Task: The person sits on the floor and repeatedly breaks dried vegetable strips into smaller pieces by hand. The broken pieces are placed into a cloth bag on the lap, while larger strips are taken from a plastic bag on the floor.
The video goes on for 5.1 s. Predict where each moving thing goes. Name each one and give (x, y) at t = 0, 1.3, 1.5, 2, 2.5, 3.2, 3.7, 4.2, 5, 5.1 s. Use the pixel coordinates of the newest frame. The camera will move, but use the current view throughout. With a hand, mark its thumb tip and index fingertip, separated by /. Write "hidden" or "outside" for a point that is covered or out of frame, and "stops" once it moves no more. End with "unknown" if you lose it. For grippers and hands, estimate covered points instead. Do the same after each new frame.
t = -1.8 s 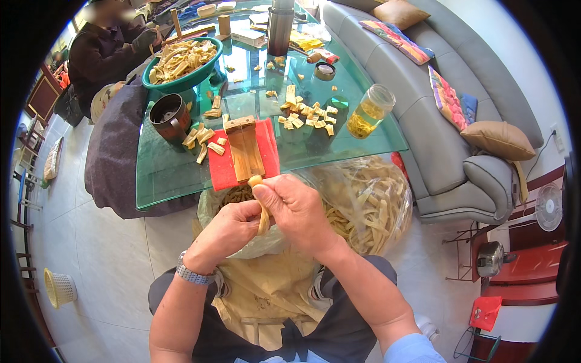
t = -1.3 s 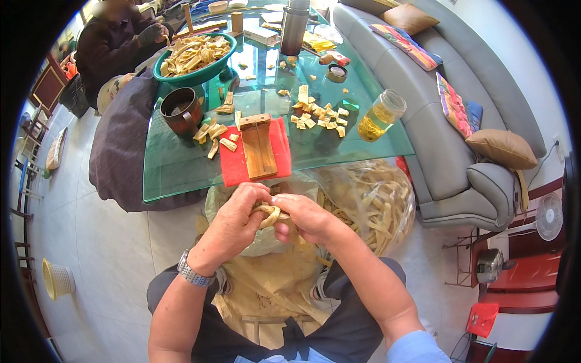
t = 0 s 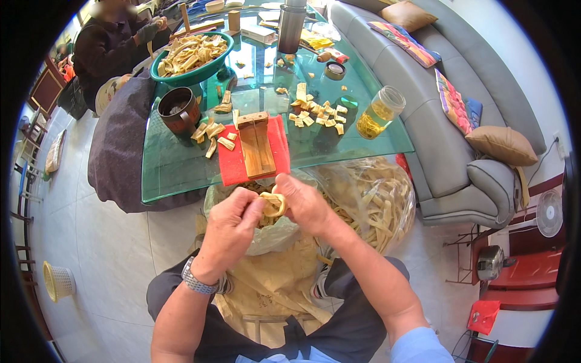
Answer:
long pale yellow dried strip: (271, 203) (259, 277) (254, 253) (258, 149) (256, 167) (255, 182) (247, 207) (240, 164) (257, 149) (258, 149)
left hand: (257, 200)/(255, 203) (255, 288)/(244, 285) (245, 255)/(234, 255) (245, 154)/(247, 149) (243, 166)/(246, 156) (228, 157)/(243, 152) (245, 173)/(242, 183) (231, 154)/(230, 161) (246, 145)/(247, 148) (249, 149)/(250, 152)
right hand: (284, 173)/(278, 194) (268, 286)/(289, 281) (269, 258)/(287, 256) (279, 152)/(277, 146) (270, 166)/(272, 162) (244, 186)/(246, 193) (242, 217)/(258, 213) (280, 162)/(280, 166) (269, 154)/(266, 144) (270, 155)/(267, 146)

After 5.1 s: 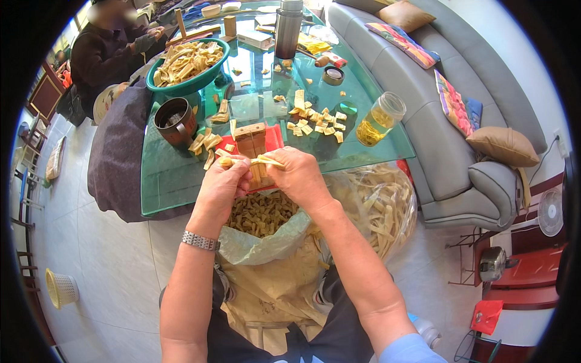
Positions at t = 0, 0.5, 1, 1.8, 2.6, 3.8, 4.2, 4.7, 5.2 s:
long pale yellow dried strip: (257, 161) (241, 176) (254, 190) (251, 228) (255, 210) (269, 212) (277, 211) stops
left hand: (247, 161)/(248, 163) (256, 179)/(252, 181) (248, 193)/(265, 214) (270, 200)/(278, 197) (268, 239)/(272, 235) (268, 214)/(272, 212) (266, 216)/(265, 213) stops
right hand: (269, 166)/(265, 156) (291, 146)/(292, 147) (266, 197)/(258, 186) (257, 238)/(252, 234) (261, 222)/(257, 213) (273, 217)/(277, 214) (288, 200)/(275, 209) (275, 214)/(278, 207) (275, 216)/(271, 222)

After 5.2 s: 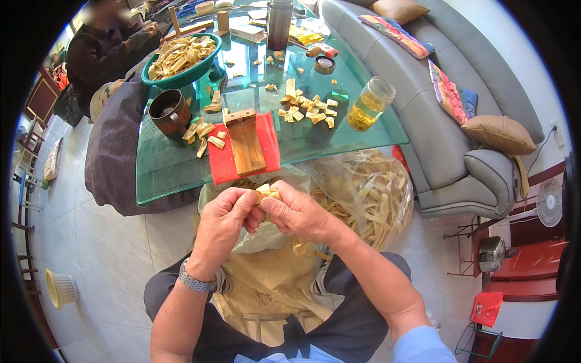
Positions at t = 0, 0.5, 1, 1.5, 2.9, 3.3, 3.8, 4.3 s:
long pale yellow dried strip: (266, 192) (254, 201) (252, 225) hidden (248, 182) (252, 162) (243, 182) (271, 170)
left hand: (254, 195)/(259, 199) (238, 201)/(236, 190) (251, 232)/(249, 226) (265, 253)/(258, 247) (230, 186)/(236, 186) (239, 164)/(239, 159) (233, 164)/(242, 180) (260, 172)/(268, 171)
right hand: (265, 198)/(262, 206) (265, 204)/(267, 209) (250, 231)/(250, 223) (257, 249)/(264, 244) (268, 185)/(263, 173) (267, 161)/(268, 156) (255, 186)/(252, 179) (236, 245)/(235, 234)

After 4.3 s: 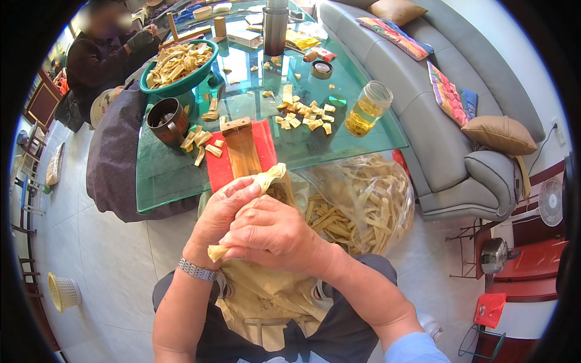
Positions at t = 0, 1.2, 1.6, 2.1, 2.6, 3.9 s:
long pale yellow dried strip: (265, 180) (257, 216) (261, 221) (258, 209) (260, 209) hidden
left hand: (255, 181)/(263, 180) (247, 211)/(254, 197) (252, 217)/(261, 200) (256, 214)/(259, 213) (251, 208)/(249, 200) (255, 248)/(256, 231)
right hand: (232, 254)/(231, 244) (261, 199)/(267, 212) (266, 199)/(257, 216) (255, 211)/(265, 212) (268, 191)/(264, 204) (255, 240)/(258, 235)

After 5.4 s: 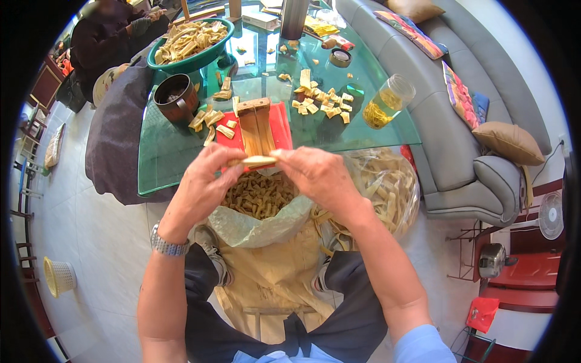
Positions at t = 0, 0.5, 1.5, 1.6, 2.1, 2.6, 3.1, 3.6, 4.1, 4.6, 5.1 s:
long pale yellow dried strip: (259, 161) (261, 151) (267, 157) (254, 178) (247, 172) (246, 175) (260, 185) (264, 212) (258, 198) (260, 193) (261, 187)
left hand: (239, 170)/(242, 158) (245, 157)/(243, 148) (233, 148)/(234, 164) (233, 156)/(249, 178) (255, 181)/(274, 180) (248, 221)/(249, 217) (248, 209)/(255, 200) (246, 208)/(256, 199) (254, 203)/(258, 189) (246, 192)/(246, 190) (249, 190)/(254, 197)
right hand: (282, 166)/(277, 154) (283, 153)/(282, 149) (280, 163)/(276, 157) (274, 176)/(266, 171) (251, 233)/(244, 223) (252, 222)/(254, 220) (260, 197)/(271, 196) (265, 189)/(262, 211) (255, 203)/(261, 207) (271, 188)/(260, 199) (267, 191)/(272, 192)

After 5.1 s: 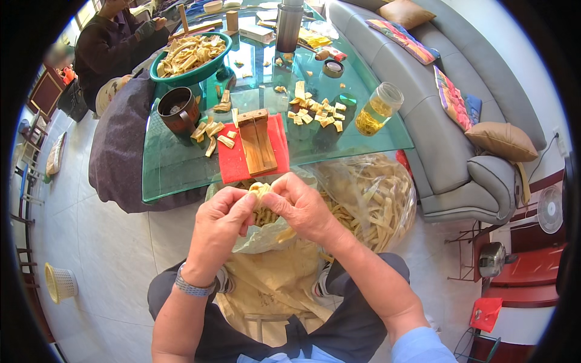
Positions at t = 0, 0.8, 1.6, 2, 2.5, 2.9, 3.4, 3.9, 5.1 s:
long pale yellow dried strip: (260, 191) (246, 199) (254, 205) (253, 201) (237, 218) (238, 204) (303, 219) (272, 208) (277, 204)
left hand: (249, 195)/(254, 201) (236, 197)/(245, 195) (243, 185)/(259, 186) (236, 177)/(267, 173) (223, 165)/(227, 195) (200, 161)/(227, 170) (306, 249)/(310, 244) (273, 198)/(289, 204) (307, 233)/(311, 223)
right hand: (265, 195)/(271, 197) (265, 211)/(269, 206) (264, 210)/(264, 215) (261, 205)/(257, 206) (237, 236)/(252, 240) (244, 216)/(258, 239) (302, 151)/(293, 175) (295, 192)/(294, 175) (280, 219)/(283, 215)

